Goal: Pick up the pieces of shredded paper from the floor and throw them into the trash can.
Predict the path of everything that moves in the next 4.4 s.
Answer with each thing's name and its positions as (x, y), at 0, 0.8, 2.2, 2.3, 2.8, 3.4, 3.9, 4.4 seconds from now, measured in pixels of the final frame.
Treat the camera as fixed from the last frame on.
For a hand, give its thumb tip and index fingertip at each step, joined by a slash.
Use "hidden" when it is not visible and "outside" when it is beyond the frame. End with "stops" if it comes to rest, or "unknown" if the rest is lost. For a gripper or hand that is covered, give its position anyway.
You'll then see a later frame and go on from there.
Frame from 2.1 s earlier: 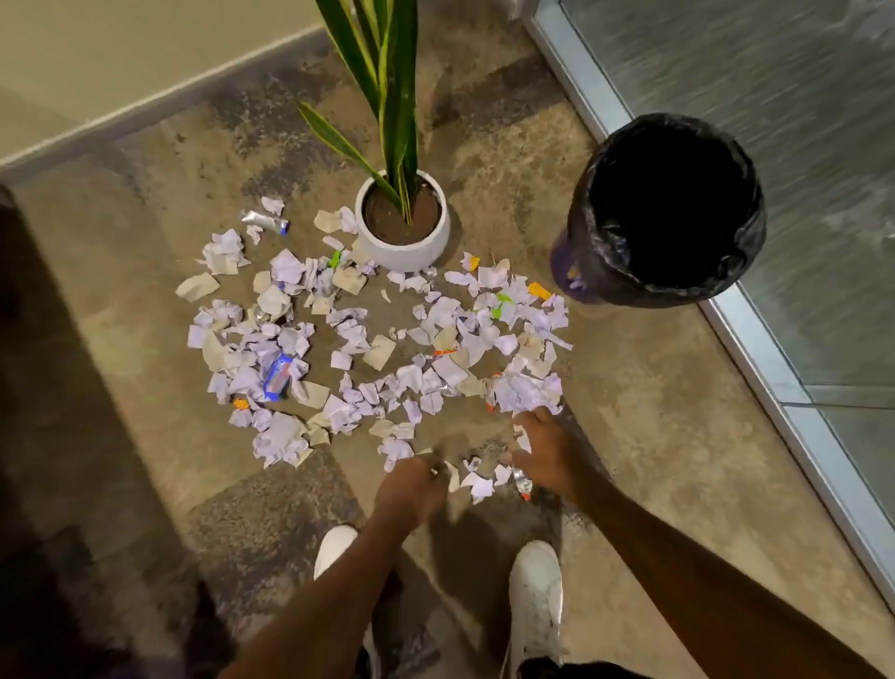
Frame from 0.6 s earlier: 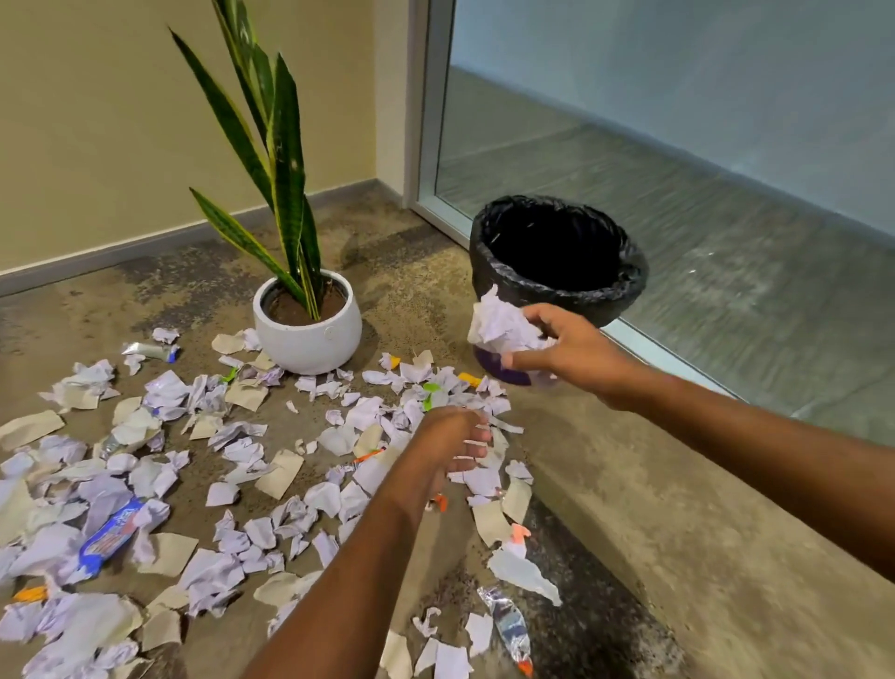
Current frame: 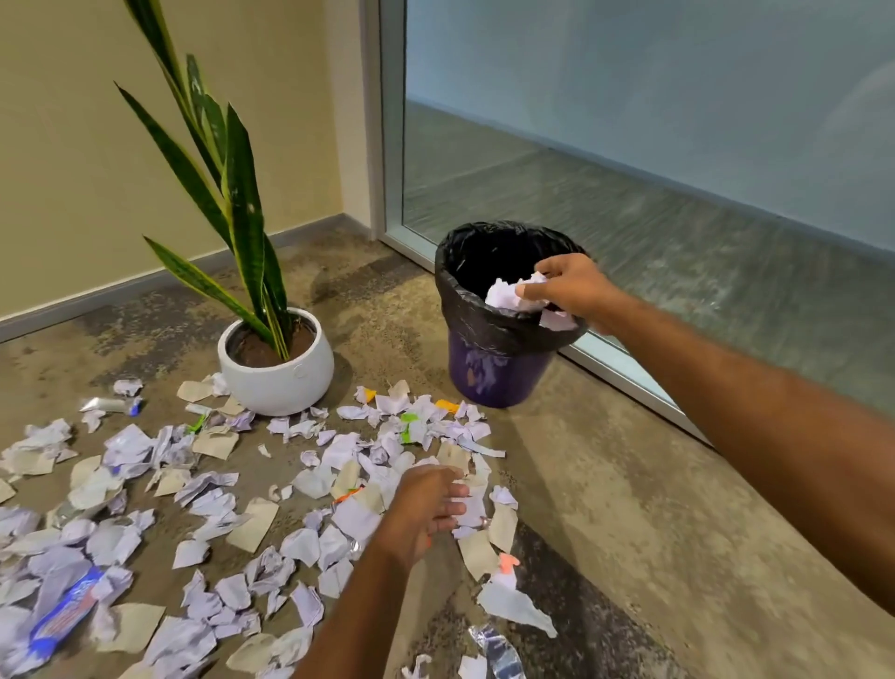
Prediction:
bunch of beige, white and orange paper scraps: (487, 539) (487, 539) (449, 459) (458, 426) (511, 272) (531, 306) hidden hidden
bunch of white paper scraps with foil wrapper: (492, 644) (492, 644) (492, 644) (492, 644) (492, 644) (492, 644) (492, 644) (481, 667)
left hand: (451, 474)/(462, 477) (438, 541)/(433, 510) (442, 475)/(434, 445) (445, 448)/(435, 418) (500, 299)/(491, 268) (497, 279)/(490, 249) (481, 354)/(486, 337) (453, 661)/(464, 595)
right hand: (515, 292)/(531, 278) (508, 497)/(521, 478) (462, 486)/(448, 448) (466, 460)/(454, 420) (518, 296)/(516, 261) (545, 280)/(541, 261) (516, 395)/(518, 382) outside/(491, 575)

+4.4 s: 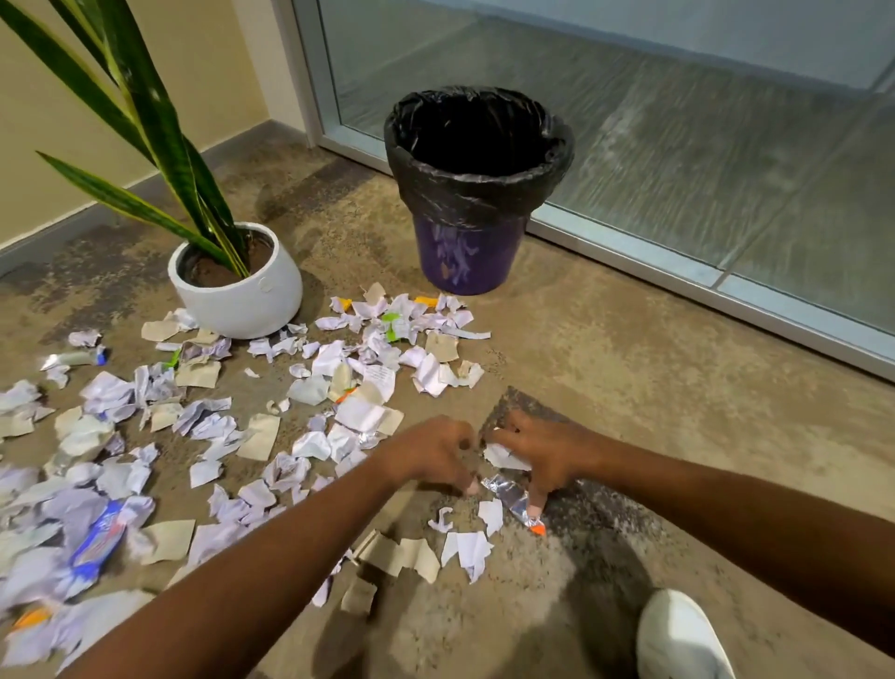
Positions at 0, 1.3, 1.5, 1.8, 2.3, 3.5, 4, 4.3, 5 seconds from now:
bunch of white paper scraps with foil wrapper: (496, 504) (485, 551) (482, 558) (472, 532) (465, 449) (481, 149) hidden hidden hidden
left hand: (471, 504)/(471, 455) (459, 615)/(473, 511) (453, 567)/(467, 510) (468, 538)/(464, 527) (470, 463)/(467, 443) (462, 138)/(463, 132) (428, 137)/(435, 138) (389, 267)/(398, 263) (326, 588)/(315, 513)
right hand: (532, 518)/(493, 437) (490, 567)/(481, 526) (485, 608)/(478, 527) (476, 552)/(472, 525) (471, 455)/(472, 448) (479, 135)/(483, 129) (474, 156)/(472, 147) (417, 289)/(413, 281) (441, 442)/(428, 451)

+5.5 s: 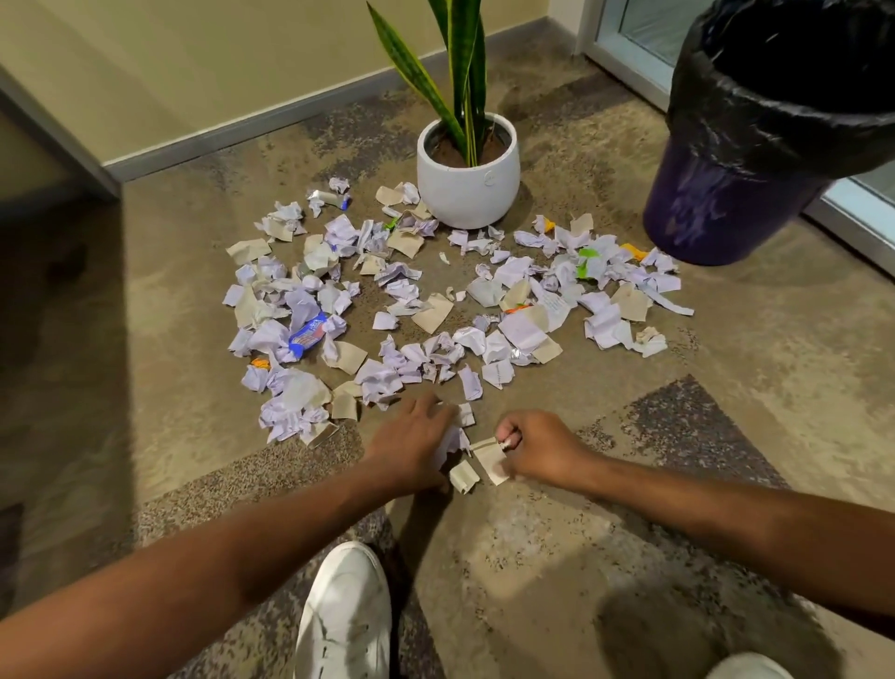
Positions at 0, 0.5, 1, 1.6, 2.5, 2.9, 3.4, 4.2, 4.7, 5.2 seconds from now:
bunch of white and beige paper scraps: (468, 455) (457, 441) (486, 360) (812, 40) hidden hidden hidden hidden hidden hidden
bunch of large white and beige paper scraps: (538, 326) (538, 326) (538, 326) (538, 326) (538, 326) (538, 326) (538, 326) (558, 321) (577, 297) (617, 203)
left hand: (447, 486)/(452, 407) (451, 458)/(456, 431) (477, 383)/(477, 359) (763, 106)/(764, 70) outside/(823, 10) (720, 26)/(731, 33) (579, 212)/(570, 212) (531, 344)/(529, 301) (584, 310)/(579, 296) (609, 218)/(610, 194)
right hand: (502, 476)/(503, 448) (450, 472)/(461, 428) (485, 400)/(485, 355) (782, 108)/(763, 75) outside (727, 52)/(724, 35) (617, 272)/(630, 251) (584, 348)/(594, 294) (587, 327)/(587, 293) (618, 234)/(622, 197)

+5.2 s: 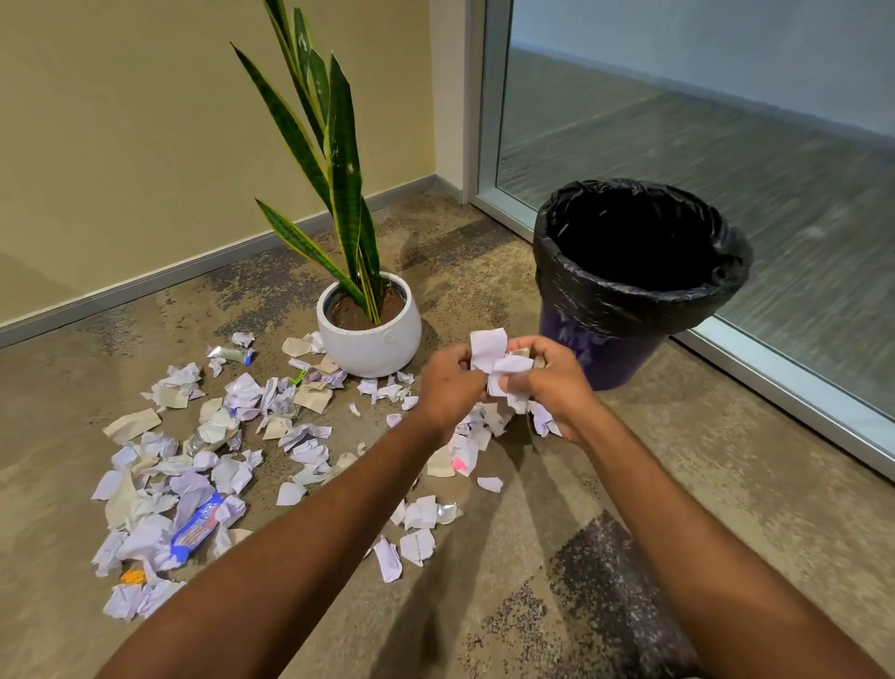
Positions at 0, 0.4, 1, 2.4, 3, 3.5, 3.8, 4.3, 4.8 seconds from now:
bunch of large white and beige paper scraps: (501, 368) (566, 246) (622, 241) hidden hidden hidden hidden hidden hidden
bunch of white paper scraps with long strip: (461, 451) (461, 451) (461, 451) (480, 442) (476, 473) (472, 477) (460, 473) (478, 409) (537, 273)
left hand: (496, 384)/(495, 358) (564, 266)/(559, 241) (598, 257)/(601, 227) (429, 475)/(455, 414) (463, 475)/(463, 449) (457, 493)/(471, 476) (444, 492)/(462, 467) (464, 427)/(480, 396) (517, 301)/(527, 267)
right hand: (508, 395)/(506, 359) (566, 277)/(571, 234) (627, 259)/(638, 218) (543, 464)/(541, 402) (501, 508)/(498, 466) (473, 534)/(477, 468) (461, 506)/(466, 461) (480, 442)/(485, 397) (527, 308)/(547, 265)

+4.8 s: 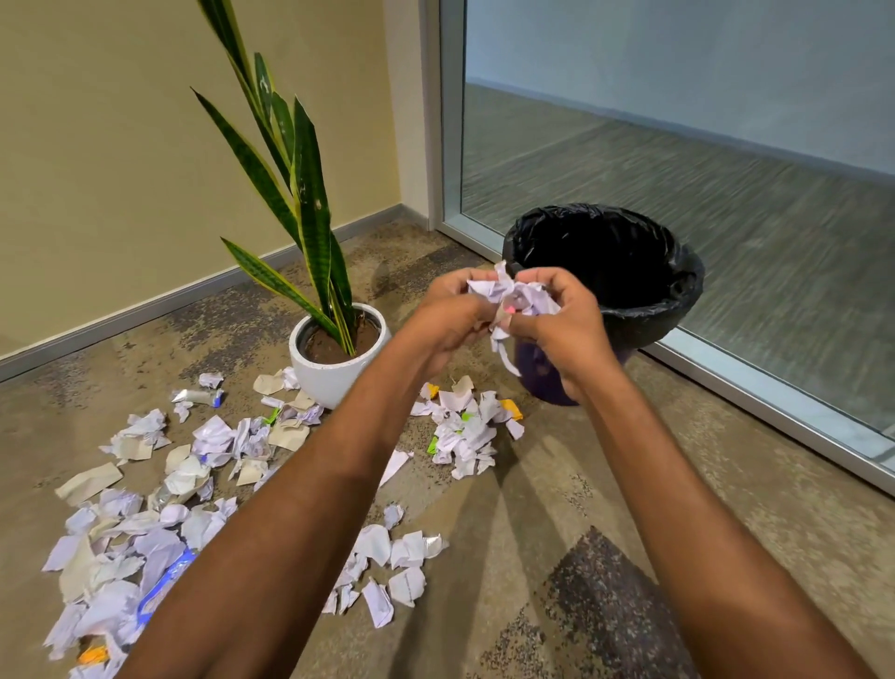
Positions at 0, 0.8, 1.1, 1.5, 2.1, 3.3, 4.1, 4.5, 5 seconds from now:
bunch of white paper scraps with long strip: (510, 300) (586, 273) hidden hidden hidden hidden hidden hidden hidden
bunch of white paper scraps with green piece: (463, 438) (463, 438) (463, 438) (463, 438) (466, 440) (491, 336) (594, 279) hidden hidden
left hand: (492, 327)/(499, 293) (566, 258)/(568, 230) (533, 258)/(539, 235) (476, 352)/(483, 345) (449, 475)/(446, 434) (488, 367)/(496, 333) (566, 228)/(558, 240) (498, 300)/(507, 296) (436, 426)/(427, 401)
right hand: (503, 333)/(518, 290) (589, 272)/(609, 240) (598, 255)/(600, 242) (512, 345)/(510, 339) (480, 496)/(484, 434) (492, 375)/(494, 333) (588, 267)/(598, 255) (537, 308)/(535, 291) (451, 489)/(454, 466)

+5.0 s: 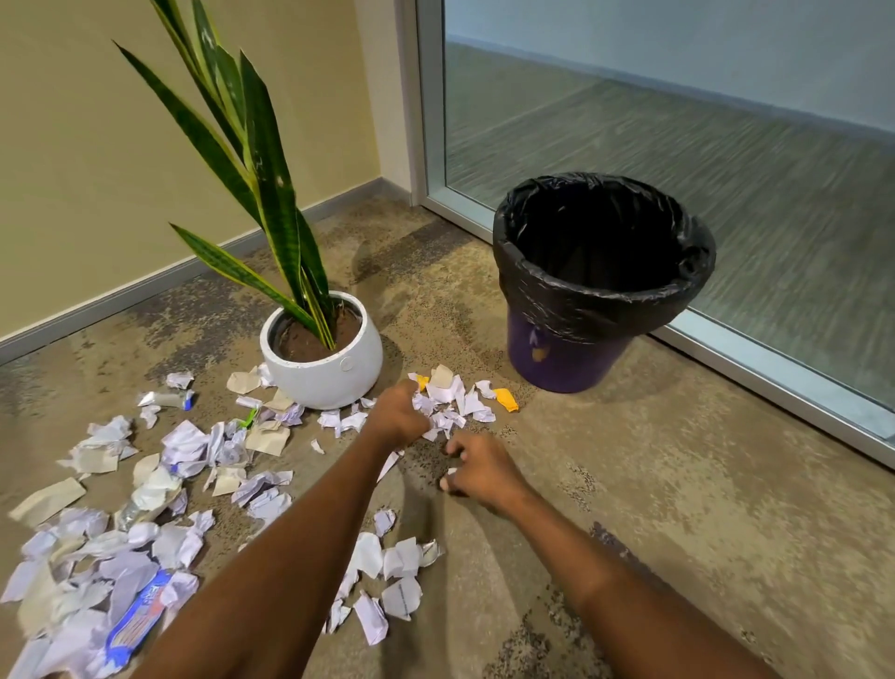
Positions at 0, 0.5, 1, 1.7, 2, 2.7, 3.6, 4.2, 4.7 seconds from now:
bunch of white paper scraps with orange piece: (463, 407) (453, 409) (458, 420) (460, 436) (462, 419) (501, 263) hidden hidden hidden
left hand: (427, 424)/(417, 395) (435, 441)/(415, 405) (438, 435)/(437, 421) (456, 455)/(461, 431) (459, 440)/(466, 410) (499, 292)/(498, 256) (509, 239)/(516, 221) (421, 359)/(430, 339) (437, 400)/(441, 391)
right hand: (445, 491)/(448, 466) (471, 439)/(475, 405) (469, 455)/(466, 400) (459, 466)/(457, 426) (462, 450)/(461, 407) (499, 295)/(506, 248) (560, 251)/(561, 237) (445, 383)/(448, 363) (438, 405)/(443, 373)

